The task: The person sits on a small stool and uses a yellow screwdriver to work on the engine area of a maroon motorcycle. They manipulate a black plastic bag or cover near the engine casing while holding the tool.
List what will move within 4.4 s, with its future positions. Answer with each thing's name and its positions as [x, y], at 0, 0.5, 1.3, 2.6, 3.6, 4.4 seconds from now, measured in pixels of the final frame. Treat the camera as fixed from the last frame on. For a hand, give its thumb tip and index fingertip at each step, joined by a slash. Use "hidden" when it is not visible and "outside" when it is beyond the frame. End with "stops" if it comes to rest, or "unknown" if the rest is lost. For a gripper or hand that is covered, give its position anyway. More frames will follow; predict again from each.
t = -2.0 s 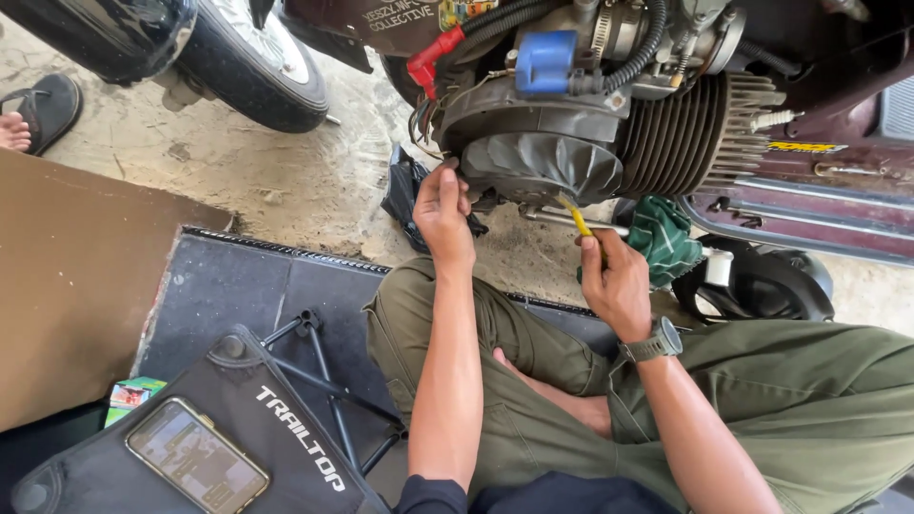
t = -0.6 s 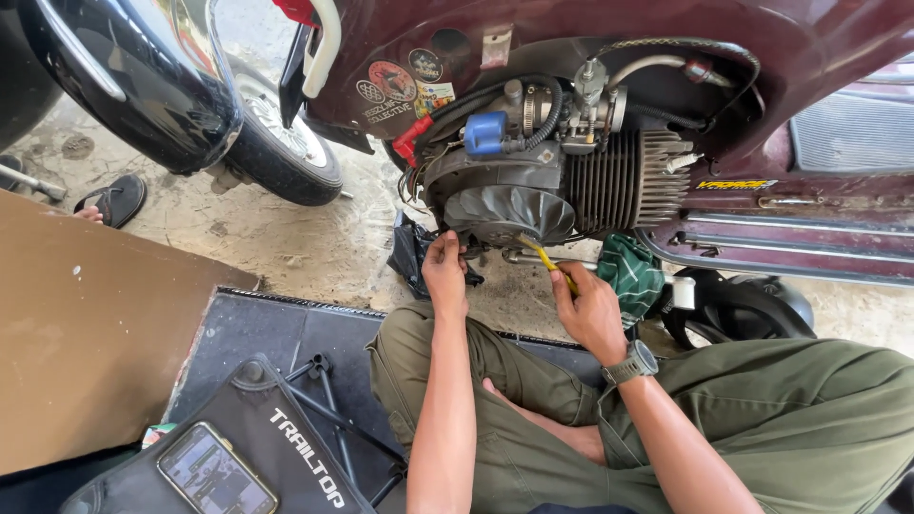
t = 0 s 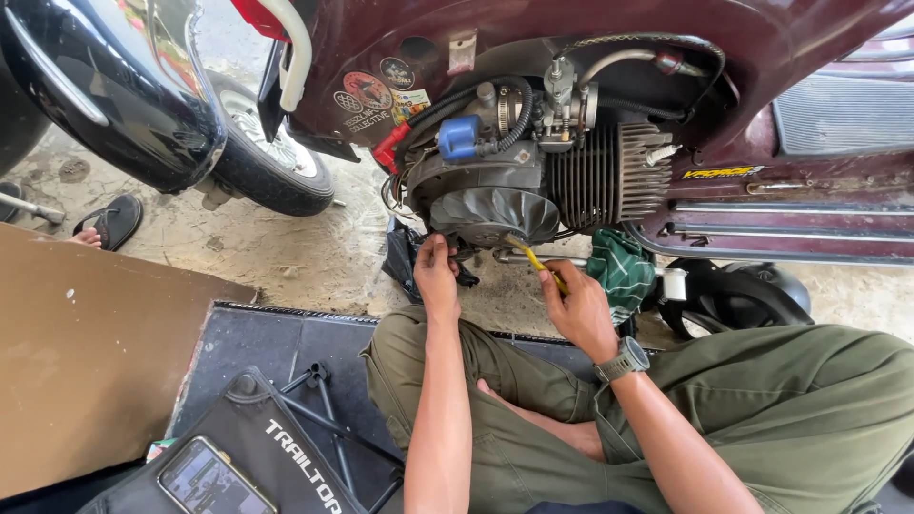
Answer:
yellow-handled brush tool: [537, 263] [535, 262] [530, 261] [523, 260] [523, 263] [520, 269]

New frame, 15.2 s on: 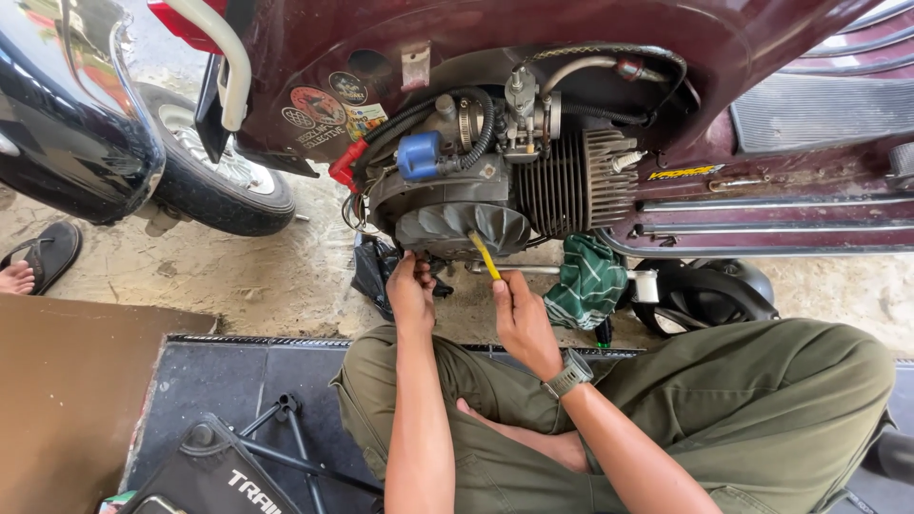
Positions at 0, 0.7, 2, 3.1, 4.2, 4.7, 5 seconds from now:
yellow-handled brush tool: [488, 263] [488, 264] [493, 269] [494, 266] [498, 263] [505, 250] [507, 257]
left hand: [410, 254]/[421, 257] [410, 253]/[422, 256] [412, 252]/[425, 256] [413, 252]/[426, 256] [403, 245]/[415, 259] [400, 242]/[415, 254] [398, 240]/[417, 257]

